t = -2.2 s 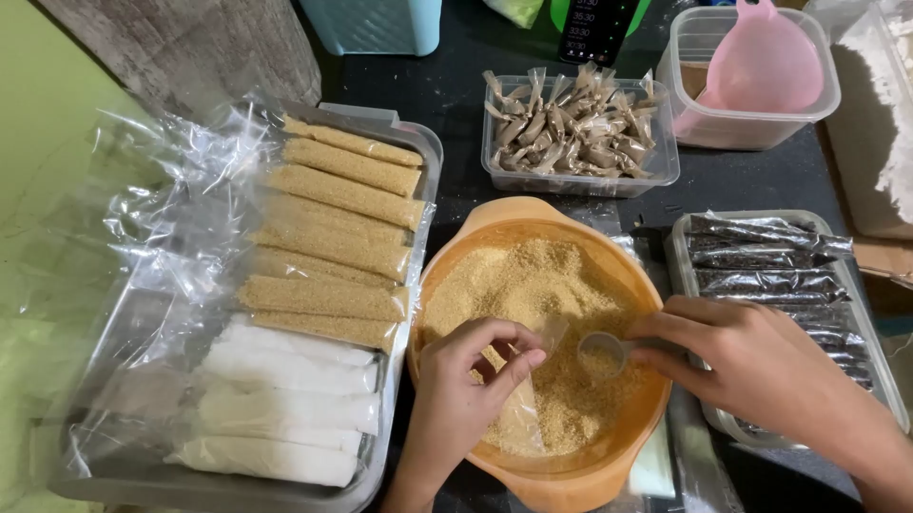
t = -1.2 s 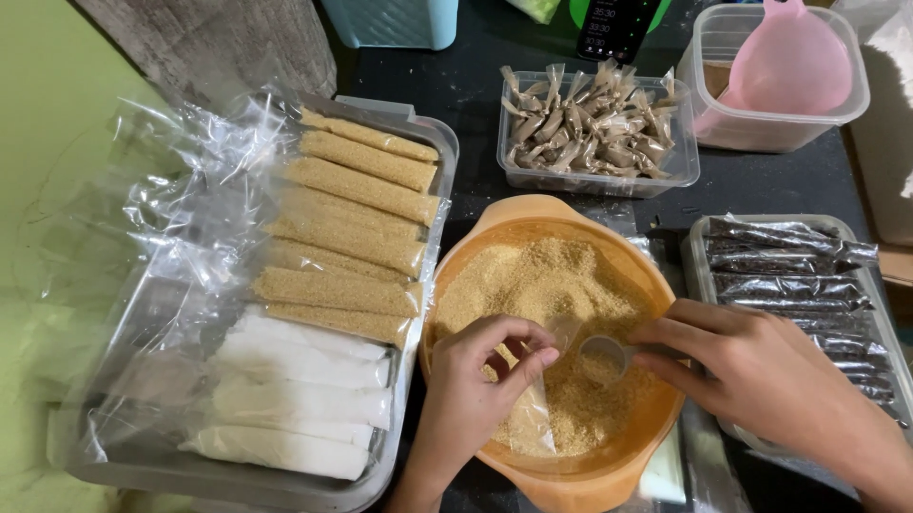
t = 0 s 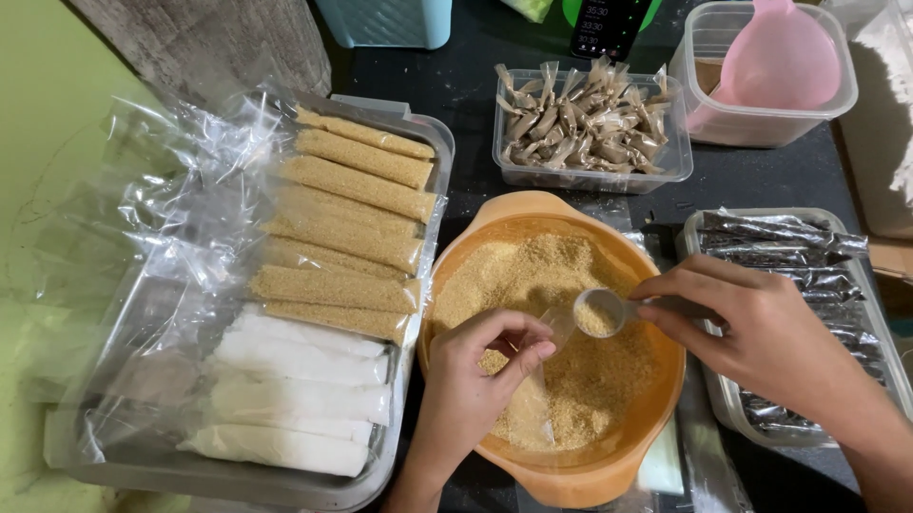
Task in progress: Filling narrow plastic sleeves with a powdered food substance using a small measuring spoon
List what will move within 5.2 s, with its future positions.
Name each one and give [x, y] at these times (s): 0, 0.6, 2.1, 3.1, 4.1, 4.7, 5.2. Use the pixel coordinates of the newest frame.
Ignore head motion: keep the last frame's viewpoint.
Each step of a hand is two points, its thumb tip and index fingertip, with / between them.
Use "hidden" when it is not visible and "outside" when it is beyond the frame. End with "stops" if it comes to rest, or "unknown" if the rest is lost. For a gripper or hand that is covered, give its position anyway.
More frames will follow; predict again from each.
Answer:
small gray measuring spoon: [628, 309] [631, 291] [608, 305] [585, 298] [593, 300] [591, 286] [582, 320]
right hand: [649, 317]/[637, 296] [647, 311]/[639, 278] [628, 313]/[621, 293] [600, 312]/[592, 284] [620, 308]/[608, 287] [628, 296]/[595, 276] [601, 332]/[580, 308]

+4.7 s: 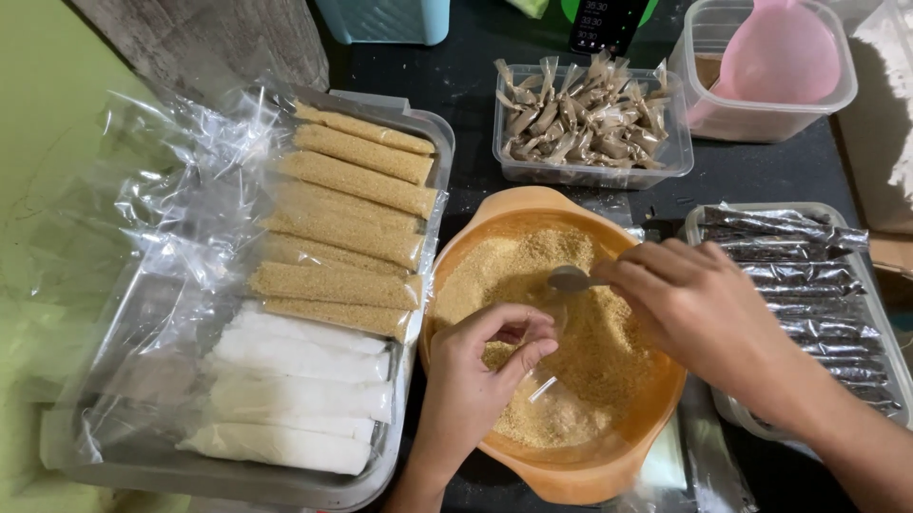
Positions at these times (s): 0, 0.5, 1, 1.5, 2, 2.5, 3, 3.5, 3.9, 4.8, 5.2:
small gray measuring spoon: [591, 281] [582, 314] [624, 294] [625, 306] [631, 284] [621, 274] [604, 291] [593, 301] [575, 284] [604, 294] [608, 287]
right hand: [627, 290]/[595, 270] [601, 326]/[580, 303] [639, 303]/[620, 283] [641, 316]/[624, 300] [645, 296]/[629, 271] [634, 297]/[619, 262] [623, 309]/[613, 275] [621, 296]/[602, 287] [623, 301]/[581, 270] [627, 306]/[600, 281] [631, 298]/[605, 275]

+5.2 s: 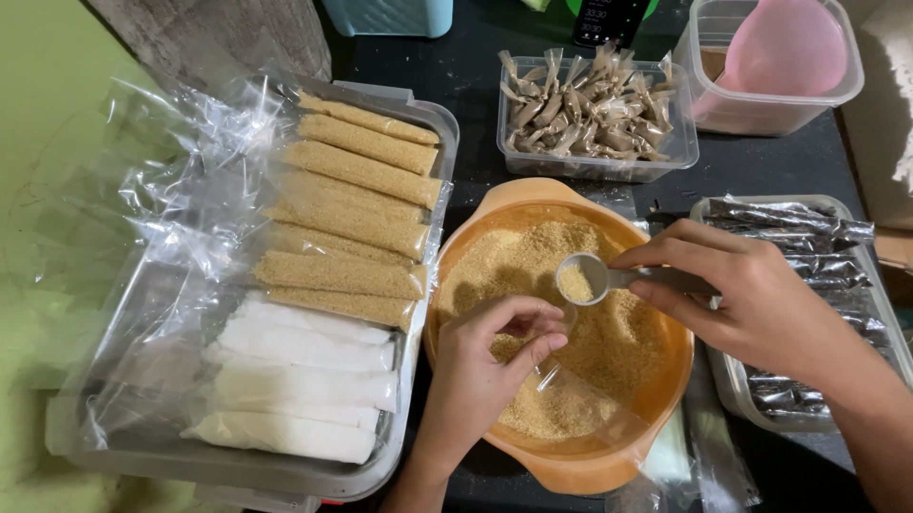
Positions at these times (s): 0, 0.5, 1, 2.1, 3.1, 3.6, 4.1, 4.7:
small gray measuring spoon: [616, 278] [619, 283] [607, 292] [625, 285] [618, 268] [587, 308] [622, 299] [627, 293]
right hand: [640, 289]/[613, 266] [639, 295]/[622, 265] [638, 291]/[623, 282] [657, 302]/[625, 269] [650, 283]/[622, 256] [606, 320]/[577, 289] [648, 318]/[615, 285] [657, 313]/[626, 279]

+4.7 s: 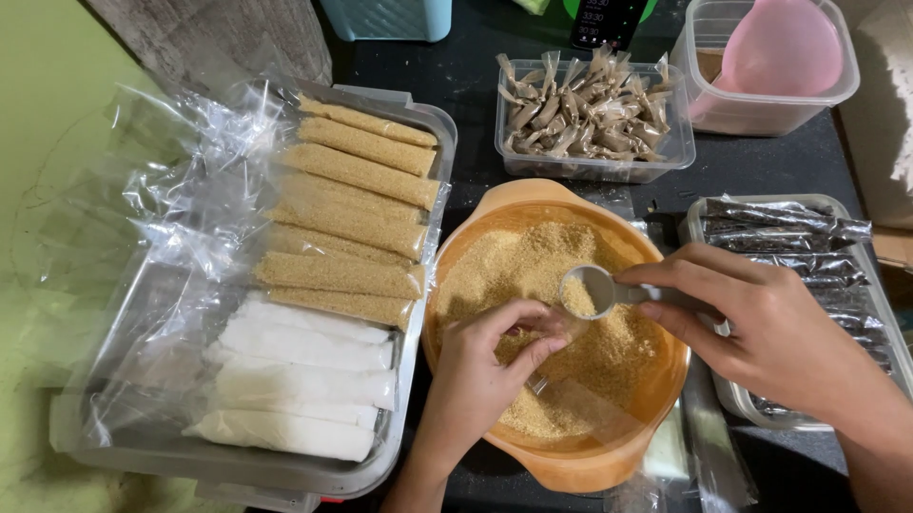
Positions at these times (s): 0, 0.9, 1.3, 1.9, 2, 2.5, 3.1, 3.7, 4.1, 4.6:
small gray measuring spoon: [622, 294] [621, 293] [612, 302] [576, 338] [576, 338] [573, 332] [572, 295] [628, 271] [618, 291] [607, 305]
right hand: [651, 313]/[621, 279] [648, 309]/[635, 278] [668, 300]/[632, 296] [594, 325]/[611, 308] [590, 336]/[604, 321] [567, 358]/[600, 330] [611, 308]/[578, 273] [640, 297]/[626, 264] [637, 307]/[629, 275] [632, 311]/[616, 297]

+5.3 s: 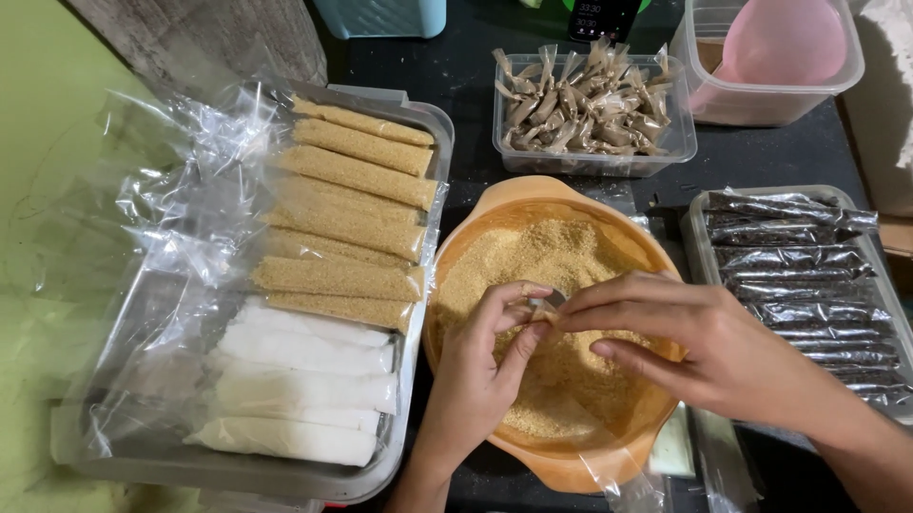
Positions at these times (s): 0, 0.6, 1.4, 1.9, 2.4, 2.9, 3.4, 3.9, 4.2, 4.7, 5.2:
small gray measuring spoon: [562, 301] [562, 301] [562, 301] [562, 301] [562, 301] [562, 301] [562, 301] [585, 306] [579, 264] [594, 292] [579, 298]
narrow clear plastic sleeve: [542, 373] [554, 306] [569, 278] [586, 265] [644, 372] [565, 373] [567, 375] [560, 375] stops
left hand: [548, 332]/[547, 292] [562, 346]/[562, 317] [559, 344]/[555, 312] [564, 341]/[557, 307] [557, 328]/[566, 301] [527, 307]/[544, 295] [563, 340]/[557, 331] [556, 329]/[553, 319] [561, 340]/[553, 328] [561, 340]/[556, 318] [559, 338]/[558, 313]
right hand: [597, 354]/[557, 327] [619, 330]/[567, 303] [626, 312]/[578, 275] [636, 299]/[587, 268] [669, 342]/[629, 322] [559, 378]/[530, 353] [583, 349]/[577, 330] [597, 316]/[603, 290] [638, 264]/[580, 239] [600, 294]/[582, 283] [588, 302]/[558, 287]

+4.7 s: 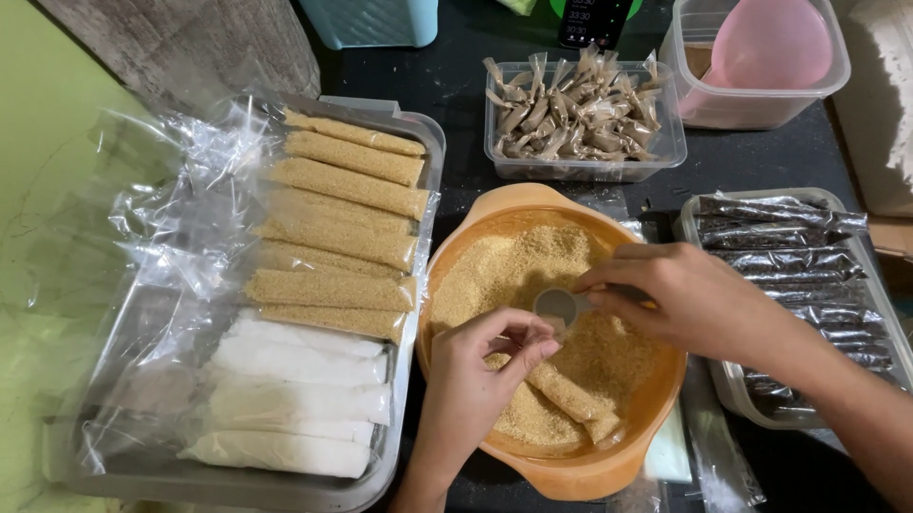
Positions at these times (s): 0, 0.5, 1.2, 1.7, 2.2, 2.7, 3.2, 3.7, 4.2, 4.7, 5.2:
small gray measuring spoon: [588, 301] [573, 308] [605, 295] [602, 303] [585, 259] [591, 300] [614, 272] [595, 298] [584, 278] [577, 305] [609, 273]
left hand: [555, 350]/[550, 328] [553, 348]/[551, 323] [562, 349]/[552, 330] [560, 353]/[549, 327] [552, 344]/[549, 323] [550, 345]/[545, 323] [550, 342]/[544, 326] [551, 346]/[541, 321] [542, 338]/[532, 318] [539, 338]/[530, 317] [541, 333]/[540, 322]
right hand: [594, 302]/[576, 291] [583, 310]/[552, 295] [643, 310]/[609, 274] [648, 312]/[616, 294] [655, 300]/[581, 256] [604, 314]/[577, 287] [639, 291]/[622, 255] [638, 295]/[615, 287] [633, 293]/[588, 272] [589, 312]/[561, 292] [635, 287]/[610, 259]

